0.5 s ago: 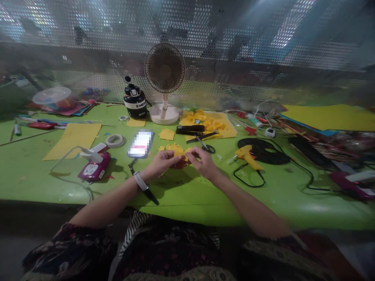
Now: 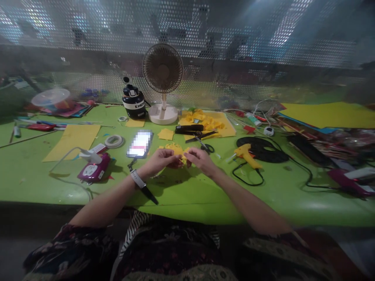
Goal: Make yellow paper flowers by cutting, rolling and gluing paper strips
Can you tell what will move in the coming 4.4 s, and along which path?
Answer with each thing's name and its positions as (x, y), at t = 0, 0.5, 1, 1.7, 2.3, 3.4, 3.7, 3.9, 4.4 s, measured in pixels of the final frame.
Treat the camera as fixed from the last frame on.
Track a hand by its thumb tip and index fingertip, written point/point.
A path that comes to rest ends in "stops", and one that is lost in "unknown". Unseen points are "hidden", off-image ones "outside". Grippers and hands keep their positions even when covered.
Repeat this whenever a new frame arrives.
left hand: (181, 157)/(178, 161) (181, 156)/(178, 160) (179, 159)/(176, 161) (180, 157)/(179, 160) (177, 151)/(178, 154) (177, 156)/(175, 159) (176, 149)/(176, 156) (179, 154)/(178, 158) (181, 158)/(179, 161)
right hand: (182, 155)/(188, 159) (181, 158)/(186, 162) (182, 159)/(188, 162) (181, 160)/(185, 161) (183, 157)/(186, 159) (186, 160)/(179, 158) (187, 158)/(179, 155) (185, 159)/(177, 158) (183, 162)/(177, 161)

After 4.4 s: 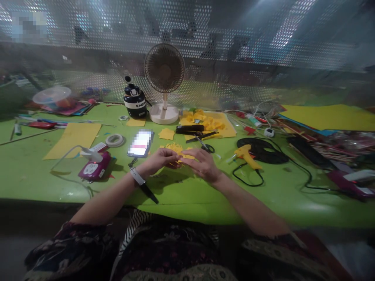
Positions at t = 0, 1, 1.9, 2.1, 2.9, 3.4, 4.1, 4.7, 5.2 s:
right hand: (184, 162)/(178, 161) (184, 155)/(184, 158) (189, 147)/(189, 155) (183, 154)/(188, 161) (181, 158)/(187, 165) (184, 157)/(189, 165) (188, 152)/(190, 158) (205, 151)/(208, 151) (208, 152)/(212, 154)

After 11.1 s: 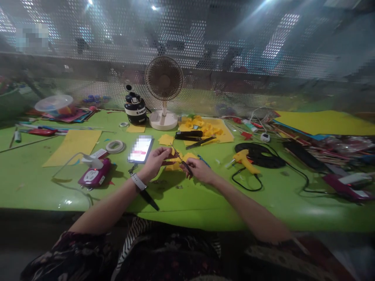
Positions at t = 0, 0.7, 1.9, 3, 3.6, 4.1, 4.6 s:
small yellow paper piece: (173, 151) (173, 152) (173, 154) (182, 161) (171, 163) (180, 160) (180, 161)
black-handled scissors: (182, 162) (183, 162) (204, 147) (204, 150) stops
left hand: (173, 149)/(171, 153) (173, 149)/(171, 153) (174, 157)/(174, 146) (181, 163)/(182, 149) (172, 166)/(168, 165) (179, 160)/(173, 157) (179, 164)/(181, 161)
right hand: (177, 167)/(185, 170) (177, 167)/(186, 170) (204, 152)/(208, 155) (183, 162)/(188, 165) (186, 155)/(192, 160) (182, 161)/(186, 164) (181, 162)/(187, 165)

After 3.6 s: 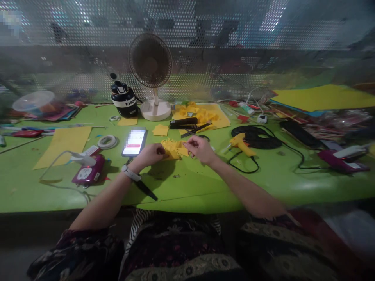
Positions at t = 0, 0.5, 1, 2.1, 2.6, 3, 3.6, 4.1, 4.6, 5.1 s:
small yellow paper piece: (167, 153) (175, 150) (175, 151) (176, 153) (177, 158) (177, 162) (177, 158) (176, 157) stops
left hand: (168, 156)/(164, 156) (173, 150)/(168, 147) (174, 154)/(177, 151) (177, 157)/(176, 154) (179, 160)/(176, 160) (179, 163)/(174, 165) (178, 156)/(174, 159) (177, 155)/(173, 157) stops
right hand: (180, 144)/(187, 148) (177, 150)/(182, 153) (176, 151)/(182, 153) (177, 155)/(181, 151) (177, 158)/(177, 152) (177, 159)/(175, 154) (176, 151)/(179, 151) (189, 137)/(190, 139) (238, 145)/(242, 141) (237, 147)/(242, 142)

